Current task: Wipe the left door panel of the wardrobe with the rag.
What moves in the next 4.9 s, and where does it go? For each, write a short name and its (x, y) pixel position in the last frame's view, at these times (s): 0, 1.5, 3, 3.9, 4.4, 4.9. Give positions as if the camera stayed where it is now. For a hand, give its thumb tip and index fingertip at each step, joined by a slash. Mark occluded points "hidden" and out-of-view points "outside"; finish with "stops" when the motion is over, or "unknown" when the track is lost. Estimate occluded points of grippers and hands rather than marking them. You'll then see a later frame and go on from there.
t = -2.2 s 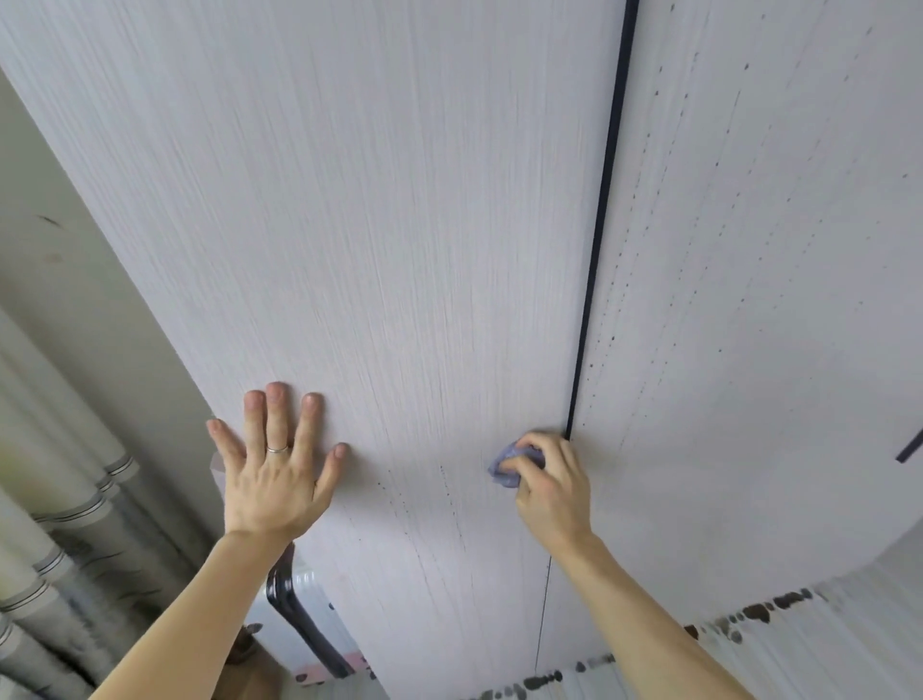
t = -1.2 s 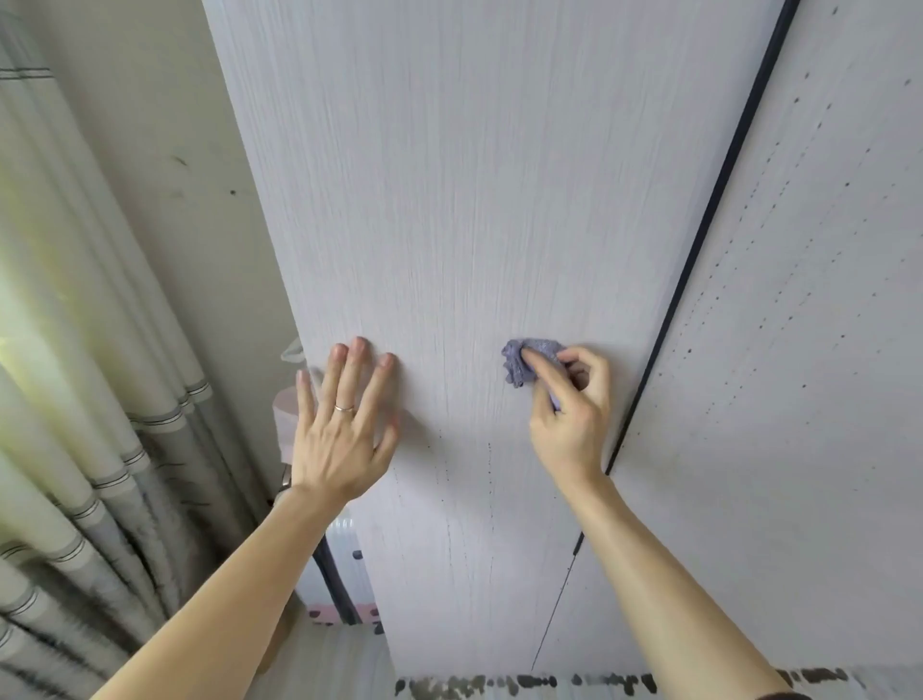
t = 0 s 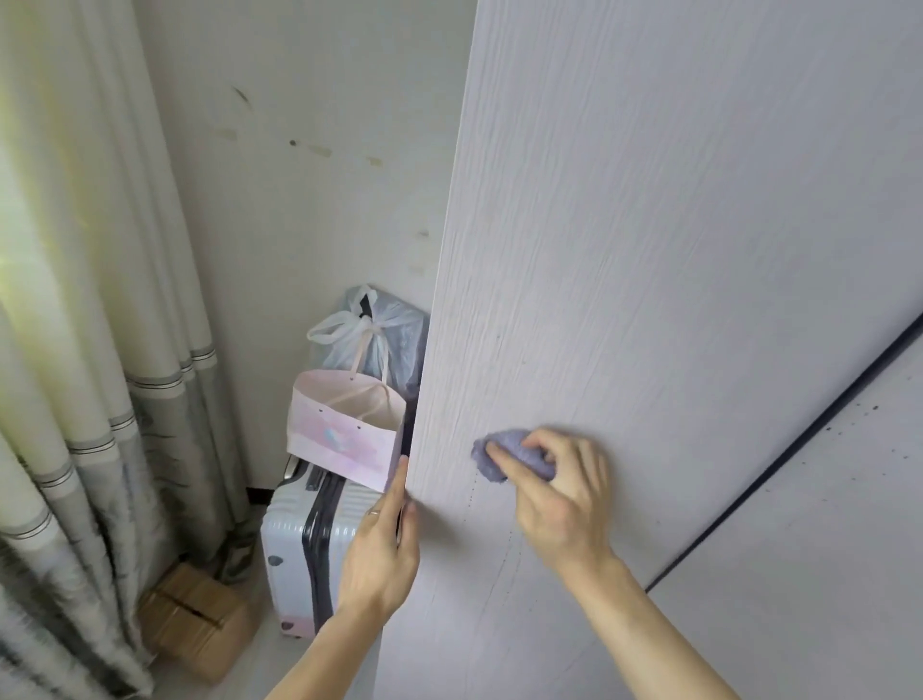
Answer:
purple rag: (509, 455) (461, 550) (691, 512) (530, 588) (499, 591) (481, 589)
left hand: (409, 502)/(407, 452) (409, 526)/(401, 500) (455, 548)/(437, 502) (435, 568)/(427, 532) (419, 583)/(414, 547) (393, 604)/(383, 569)
right hand: (528, 451)/(499, 436) (479, 560)/(450, 541) (700, 530)/(703, 506) (553, 597)/(531, 576) (524, 602)/(498, 578) (504, 601)/(476, 575)

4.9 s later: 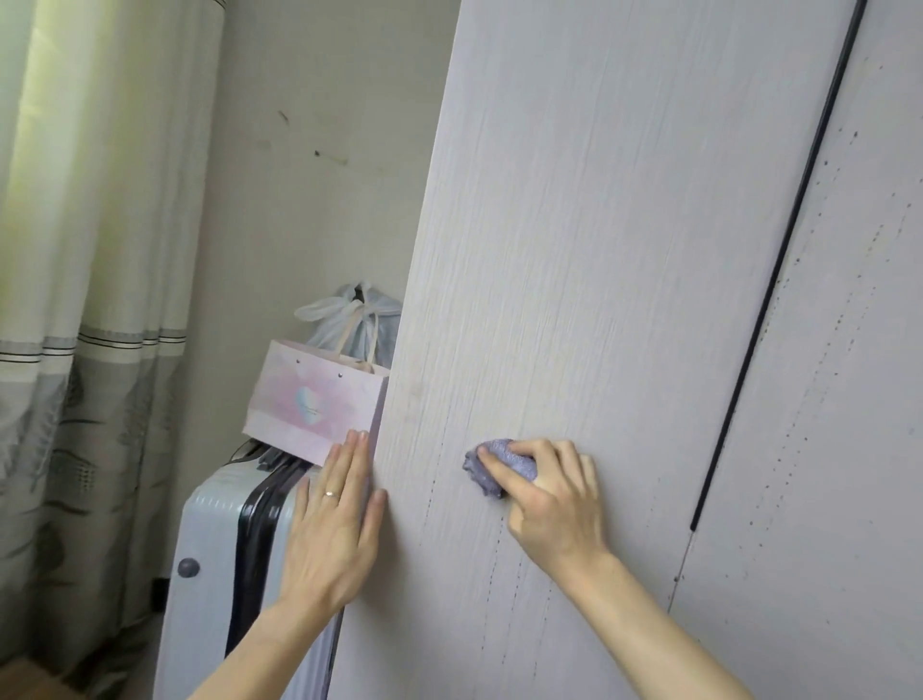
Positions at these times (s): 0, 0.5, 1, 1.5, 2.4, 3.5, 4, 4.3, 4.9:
purple rag: (496, 466) (434, 469) (402, 467) (420, 511) (570, 467) (661, 559) (606, 658) (678, 436) (673, 507)
left hand: (373, 489)/(365, 434) (375, 495)/(368, 445) (372, 499)/(367, 450) (376, 497)/(371, 447) (372, 503)/(370, 457) (441, 543)/(441, 477) stops
right hand: (529, 479)/(490, 446) (467, 477)/(426, 449) (433, 477)/(392, 448) (452, 510)/(416, 490) (590, 483)/(566, 446) (672, 571)/(670, 538) (613, 675)/(606, 631) (683, 458)/(692, 424) (679, 532)/(688, 501)

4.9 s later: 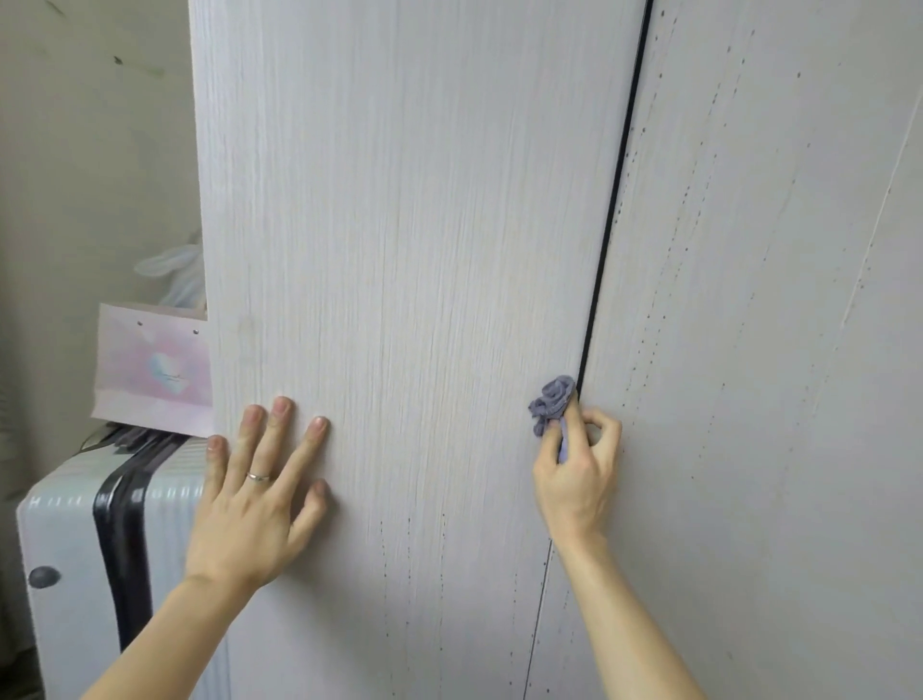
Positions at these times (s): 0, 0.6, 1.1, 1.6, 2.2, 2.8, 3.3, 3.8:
purple rag: (554, 406) (474, 445) (428, 438) (383, 448) (331, 392) (287, 294) (227, 575) (427, 502)
left hand: (315, 485)/(310, 419) (314, 484)/(312, 419) (309, 491)/(314, 419) (238, 581)/(212, 525) (240, 582)/(215, 528) (231, 576)/(208, 523) (215, 639)/(225, 594) (261, 647)/(266, 556)
right hand: (561, 428)/(566, 397) (487, 451)/(476, 425) (447, 442)/(424, 417) (404, 455)/(380, 429) (359, 404)/(333, 372) (314, 310)/(282, 266) (261, 587)/(218, 561) (447, 515)/(428, 480)

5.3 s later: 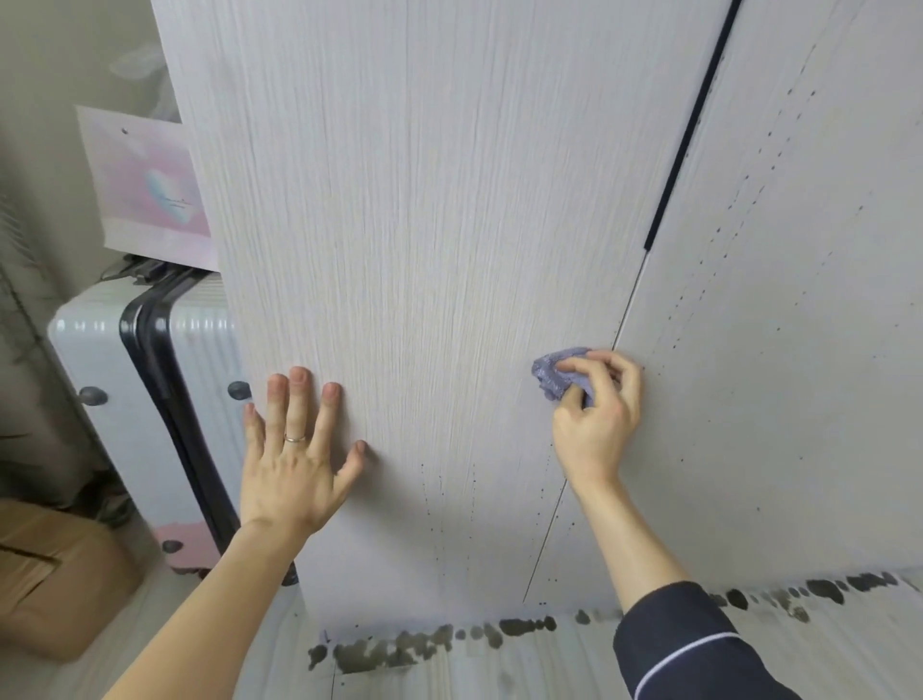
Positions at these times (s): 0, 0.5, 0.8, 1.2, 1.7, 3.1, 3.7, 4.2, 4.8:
purple rag: (561, 374) (544, 418) (567, 381) (576, 333) (554, 437) (421, 503) (429, 481) (459, 504) (508, 500)
left hand: (359, 444)/(327, 376) (358, 444)/(325, 376) (360, 449)/(328, 378) (363, 442)/(325, 375) (363, 444)/(321, 382) (345, 523)/(330, 474) (338, 548)/(319, 494) (347, 556)/(282, 537) (354, 556)/(287, 543)
right hand: (583, 399)/(564, 369) (563, 442)/(545, 414) (579, 407)/(568, 378) (594, 358)/(580, 322) (565, 464)/(553, 432) (438, 506)/(416, 495) (454, 483)/(427, 471) (476, 507)/(456, 493) (530, 512)/(506, 496)

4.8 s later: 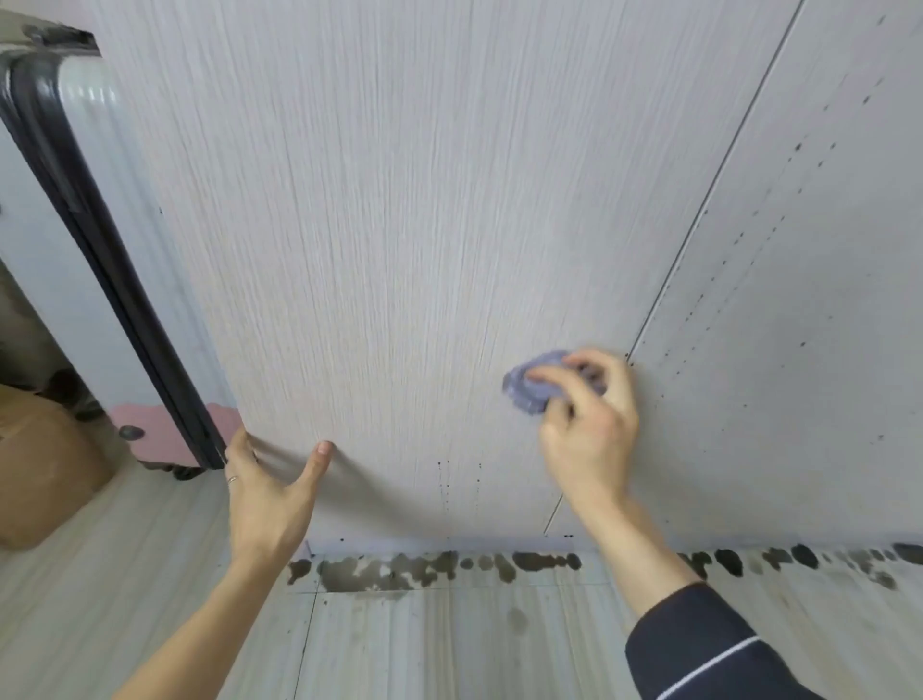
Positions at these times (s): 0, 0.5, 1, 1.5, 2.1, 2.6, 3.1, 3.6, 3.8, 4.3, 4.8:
purple rag: (544, 381) (543, 456) (552, 432) (511, 518) (537, 498) (519, 542) (525, 539) (457, 543) (525, 544) (428, 544) (393, 512)
left hand: (329, 441)/(244, 421) (332, 438)/(248, 423) (328, 439)/(246, 427) (326, 439)/(250, 426) (327, 439)/(251, 427) (328, 444)/(259, 434) (327, 445)/(259, 440) (323, 440)/(250, 437) stops
right hand: (573, 399)/(541, 374) (559, 477)/(538, 451) (559, 454)/(552, 422) (522, 538)/(522, 508) (545, 516)/(544, 490) (527, 560)/(527, 532) (531, 552)/(537, 526) (464, 557)/(469, 528) (526, 559)/(531, 531) (443, 551)/(441, 525) (403, 519)/(405, 494)

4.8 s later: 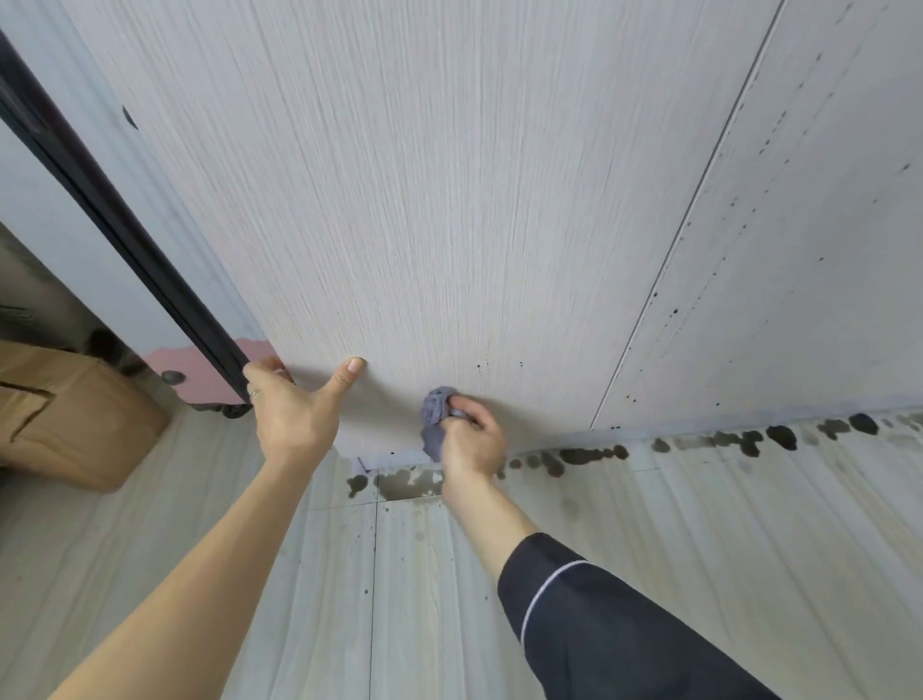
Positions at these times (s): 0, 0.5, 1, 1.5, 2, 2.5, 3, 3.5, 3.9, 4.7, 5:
purple rag: (438, 420) (540, 374) (441, 405) (426, 446) (471, 455) (524, 450) (418, 466) (423, 464) (528, 452) (373, 474) (421, 467)
left hand: (357, 357)/(283, 361) (345, 364)/(282, 365) (317, 356)/(282, 358) stops
right hand: (449, 426)/(448, 401) (546, 389)/(558, 356) (446, 411)/(456, 384) (431, 456)/(436, 429) (475, 475)/(480, 447) (522, 457)/(525, 442) (427, 464)/(434, 456) (432, 467)/(437, 460) (530, 455)/(538, 447) (379, 476)/(382, 469) (424, 472)/(429, 463)

